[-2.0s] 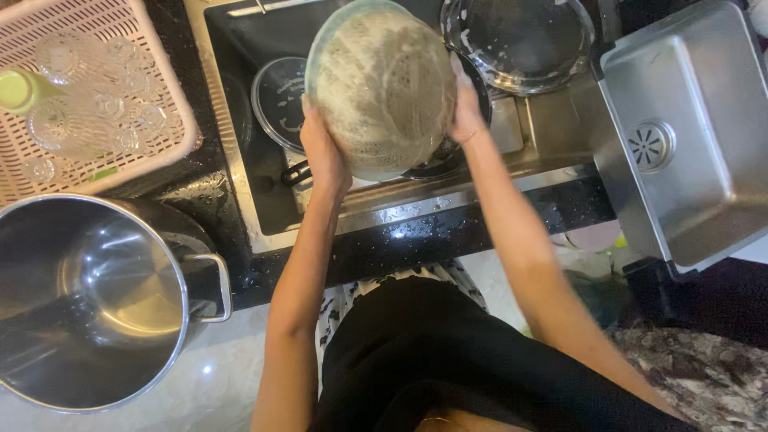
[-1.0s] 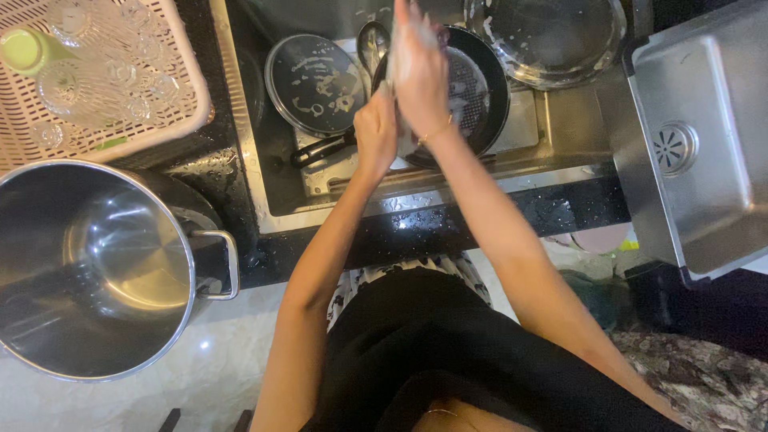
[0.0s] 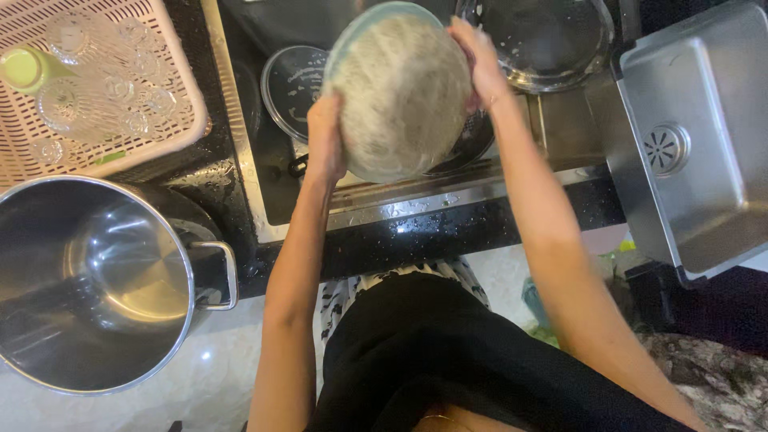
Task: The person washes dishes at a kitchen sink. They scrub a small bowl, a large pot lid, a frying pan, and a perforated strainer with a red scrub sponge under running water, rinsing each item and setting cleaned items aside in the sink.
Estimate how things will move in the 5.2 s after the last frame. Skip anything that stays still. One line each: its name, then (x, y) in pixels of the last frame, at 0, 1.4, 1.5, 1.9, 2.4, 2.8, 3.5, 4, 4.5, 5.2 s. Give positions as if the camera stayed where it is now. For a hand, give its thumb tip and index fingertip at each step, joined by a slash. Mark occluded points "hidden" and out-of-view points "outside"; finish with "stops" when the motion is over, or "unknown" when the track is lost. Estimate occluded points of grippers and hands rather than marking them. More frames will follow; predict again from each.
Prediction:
pale green plastic strainer: (397, 92) (377, 91) (380, 89) (380, 91) (379, 95) (384, 98) (363, 84) (394, 105) (394, 113) (460, 122)
red mesh scrubber: (472, 90) (413, 88) (399, 99) (406, 67) (411, 106) (440, 75) (417, 100) (460, 73) (470, 70) (483, 66)
left hand: (336, 94)/(356, 90) (337, 102)/(355, 93) (338, 103)/(356, 94) (338, 105)/(356, 99) (325, 106)/(341, 97) (324, 100)/(345, 90) (308, 112)/(328, 90) (332, 98)/(356, 93) (384, 96)/(384, 108) (424, 149)/(407, 142)
right hand: (464, 20)/(443, 20) (432, 67)/(426, 33) (391, 96)/(383, 60) (410, 46)/(404, 15) (420, 93)/(413, 78) (431, 32)/(426, 19) (424, 119)/(424, 105) (453, 44)/(444, 35) (377, 71)/(380, 75) (501, 31)/(482, 61)

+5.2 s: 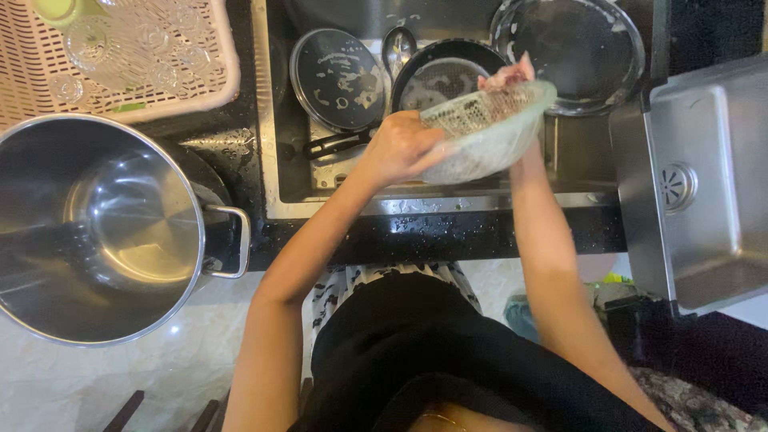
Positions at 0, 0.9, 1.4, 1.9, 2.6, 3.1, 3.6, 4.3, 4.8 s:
pale green plastic strainer: (480, 132) (416, 106) (421, 126) (424, 72) (423, 78) (424, 75) (437, 89) (442, 90) (433, 81)
red mesh scrubber: (509, 82) (512, 71) (409, 79) (436, 97) (471, 87) (442, 86) (415, 86) (406, 96) (407, 128)
left hand: (445, 152)/(427, 142) (368, 101)/(362, 74) (382, 95)/(383, 64) (381, 86)/(374, 48) (374, 91)/(366, 70) (375, 95)/(361, 74) (384, 112)/(369, 89) (394, 103)/(380, 76) (387, 93)/(372, 67)
right hand: (531, 51)/(509, 77) (564, 33)/(524, 39) (403, 71)/(407, 44) (453, 88)/(449, 85) (473, 86)/(503, 53) (392, 123)/(389, 113) (426, 52)/(421, 38) (405, 87)/(399, 79) (412, 127)/(408, 127)

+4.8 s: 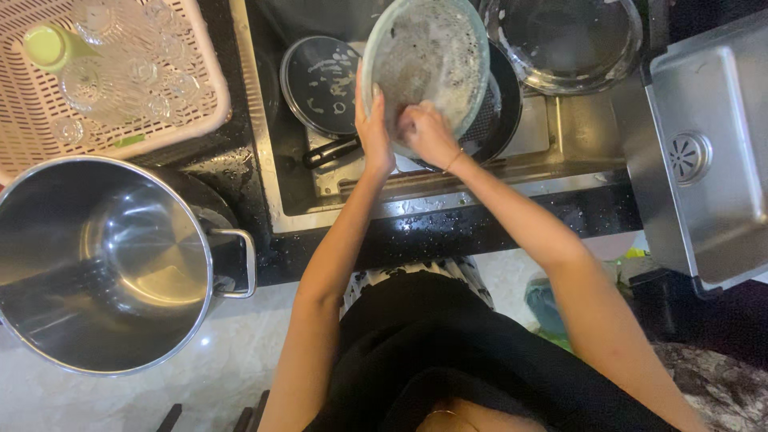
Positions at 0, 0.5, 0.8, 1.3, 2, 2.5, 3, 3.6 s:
pale green plastic strainer: (426, 74) (435, 76) (409, 67) (431, 91) (424, 94) (413, 52) (404, 69) (396, 56)
red mesh scrubber: (406, 124) (389, 91) (397, 127) (460, 36) (460, 26) (426, 114) (474, 69) (442, 104)
left hand: (380, 92)/(362, 67) (372, 81)/(379, 73) (350, 71)/(355, 65) (382, 93)/(378, 70) (380, 92)/(367, 49) (385, 84)/(350, 54) (339, 68)/(344, 58) (345, 91)/(344, 83)
right hand: (410, 123)/(406, 123) (383, 99)/(384, 87) (409, 142)/(407, 130) (466, 48)/(467, 22) (461, 29)/(474, 11) (433, 96)/(419, 85) (475, 68)/(477, 54) (449, 98)/(448, 86)

